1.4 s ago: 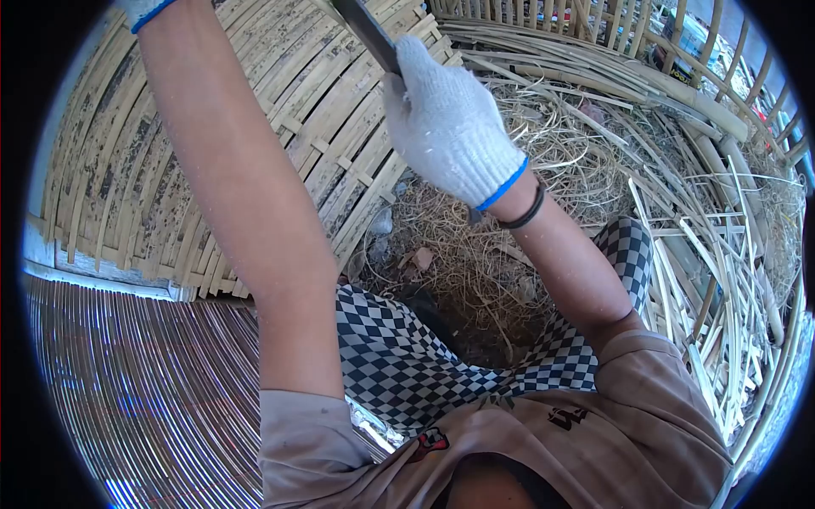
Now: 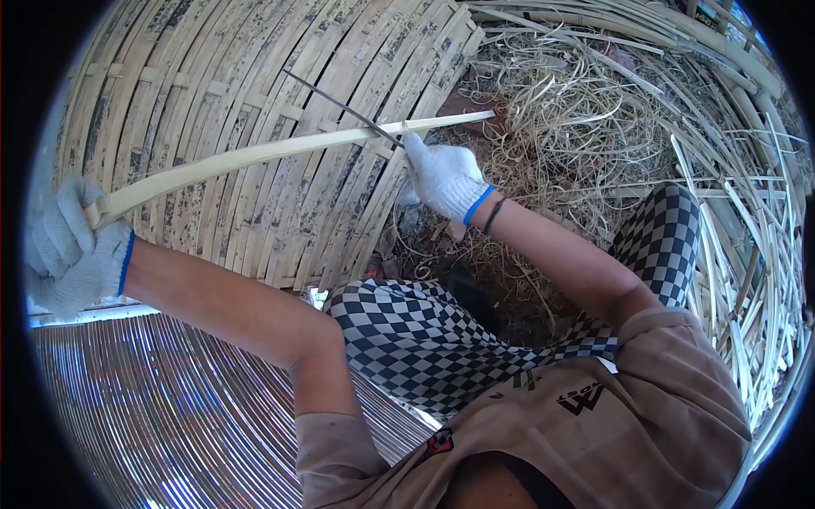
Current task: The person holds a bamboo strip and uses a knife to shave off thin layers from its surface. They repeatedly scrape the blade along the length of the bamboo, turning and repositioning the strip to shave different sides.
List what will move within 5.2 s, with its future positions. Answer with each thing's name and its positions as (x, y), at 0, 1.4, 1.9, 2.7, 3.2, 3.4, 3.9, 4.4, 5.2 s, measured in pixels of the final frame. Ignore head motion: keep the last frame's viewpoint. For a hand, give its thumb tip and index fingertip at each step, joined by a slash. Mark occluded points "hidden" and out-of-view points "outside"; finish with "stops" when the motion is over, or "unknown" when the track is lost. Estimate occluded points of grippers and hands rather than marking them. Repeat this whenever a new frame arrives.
long bamboo strip: (248, 155) (216, 56) outside (294, 16) (284, 49) (276, 58) (294, 54) (290, 67) (323, 38)
large steel knife: (357, 116) (406, 63) (425, 63) (408, 48) (382, 68) (385, 69) (384, 72) (391, 66) (471, 91)
right hand: (413, 165)/(414, 147) (452, 121)/(457, 110) (450, 105)/(454, 98) (435, 104)/(439, 92) (436, 117)/(439, 112) (425, 118)/(428, 115) (427, 109)/(432, 106) (424, 112)/(430, 122) (486, 135)/(494, 131)

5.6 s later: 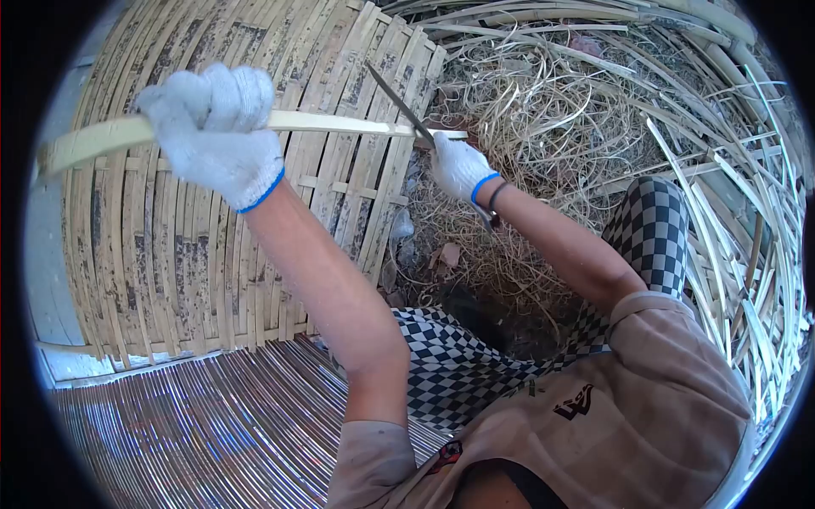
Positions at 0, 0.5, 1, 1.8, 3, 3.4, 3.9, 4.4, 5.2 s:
long bamboo strip: (280, 121) (280, 114) (282, 127) (279, 133) (176, 219) (166, 254) (153, 284) (148, 282) (179, 308)
large steel knife: (406, 111) (388, 100) (352, 118) (391, 113) (462, 140) (321, 188) (269, 265) (286, 305) (168, 245)
left hand: (136, 100)/(194, 144) (139, 96)/(186, 144) (139, 116)/(183, 158) (148, 129)/(183, 168) (96, 260)/(114, 222) (88, 249)/(114, 223) (49, 273)/(55, 259) (51, 289)/(63, 253) unknown
right hand: (431, 160)/(434, 147) (424, 156)/(422, 145) (414, 165)/(417, 153) (441, 155)/(441, 155) (479, 172)/(482, 174) (372, 223)/(370, 215) (337, 315)/(336, 295) (362, 355)/(379, 345) (252, 309)/(260, 286)

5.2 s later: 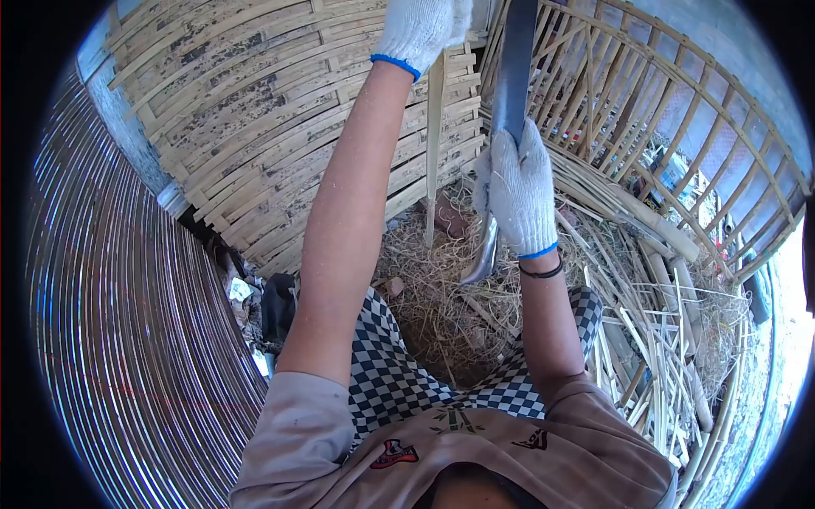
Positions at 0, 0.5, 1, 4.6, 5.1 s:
long bamboo strip: (436, 95) (431, 111) (418, 136) hidden hidden
large steel knife: (512, 95) (472, 125) (453, 136) hidden hidden
left hand: outside outside outside/(457, 15) unknown
right hand: (487, 142)/(483, 142) (476, 151)/(479, 156) (458, 165)/(463, 169) unknown

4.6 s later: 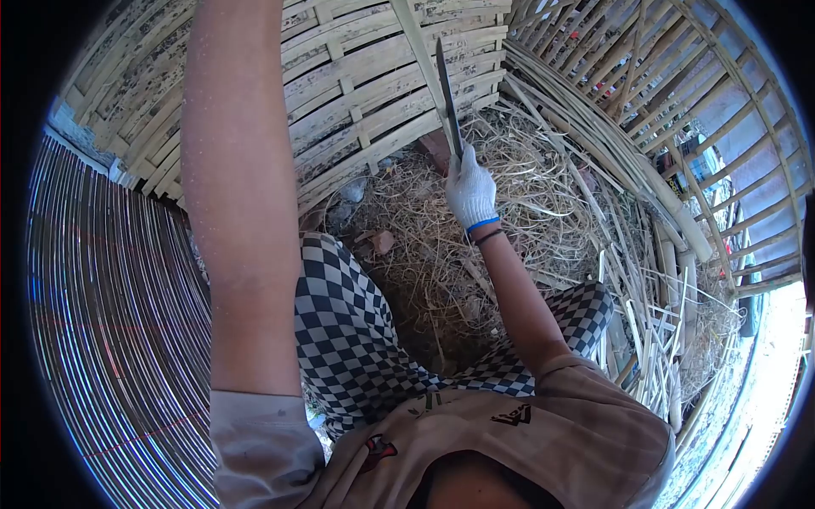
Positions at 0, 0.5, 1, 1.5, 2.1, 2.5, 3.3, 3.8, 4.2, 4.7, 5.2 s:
long bamboo strip: hidden hidden hidden (345, 31) (318, 49) (325, 51) (334, 43) outside (550, 1) outside (594, 22)
large steel knife: hidden hidden hidden (455, 144) (446, 130) (469, 162) (472, 185) (495, 151) (567, 149) (598, 150) (588, 164)

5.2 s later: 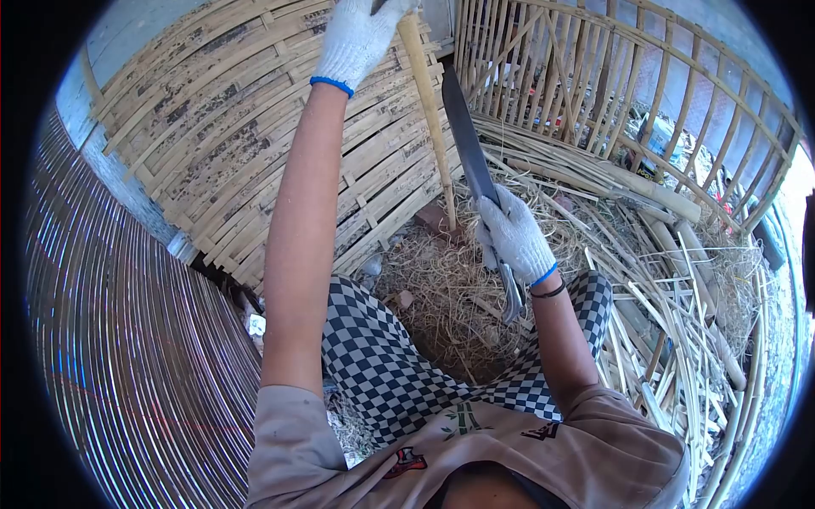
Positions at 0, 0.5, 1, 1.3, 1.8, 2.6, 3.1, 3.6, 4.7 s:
long bamboo strip: (424, 87) (402, 91) (400, 98) (398, 112) (393, 114) (390, 122) (386, 125) (392, 130) (386, 140)
large steel knife: (471, 155) (468, 153) (449, 127) (427, 101) (425, 89) (424, 88) (411, 111) (409, 116) (405, 134)
left hand: outside/(400, 4) outside (388, 13)/(377, 25) (381, 12)/(376, 18) (370, 13)/(365, 14) (363, 17)/(359, 22) (357, 21)/(355, 40) (361, 23)/(357, 40) (335, 23)/(351, 38)
right hand: (482, 200)/(477, 208) (479, 203)/(475, 211) (460, 166)/(457, 167) (440, 142)/(441, 140) (426, 150)/(438, 146) (429, 128)/(435, 134) (425, 138)/(430, 144) (420, 139)/(429, 148) (415, 160)/(424, 164)

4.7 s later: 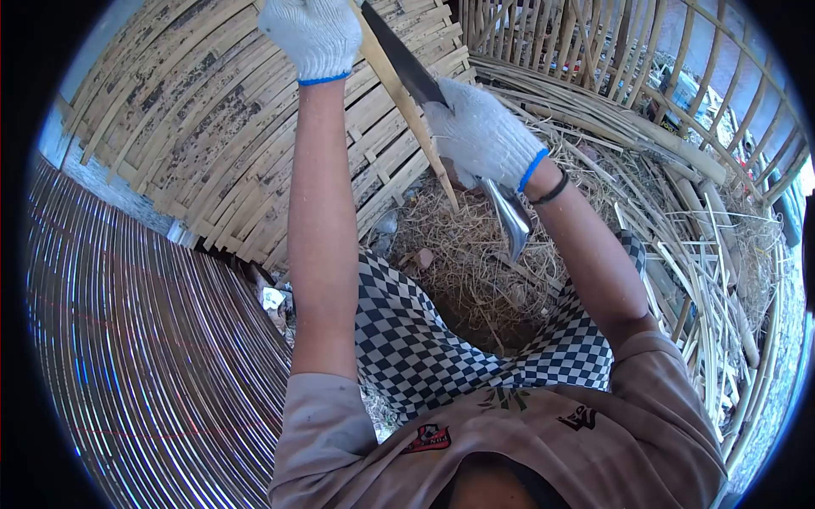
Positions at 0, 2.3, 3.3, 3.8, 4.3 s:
long bamboo strip: (395, 87) hidden (337, 129) (351, 127) (362, 100)
large steel knife: (418, 79) hidden (423, 172) (447, 192) (465, 163)

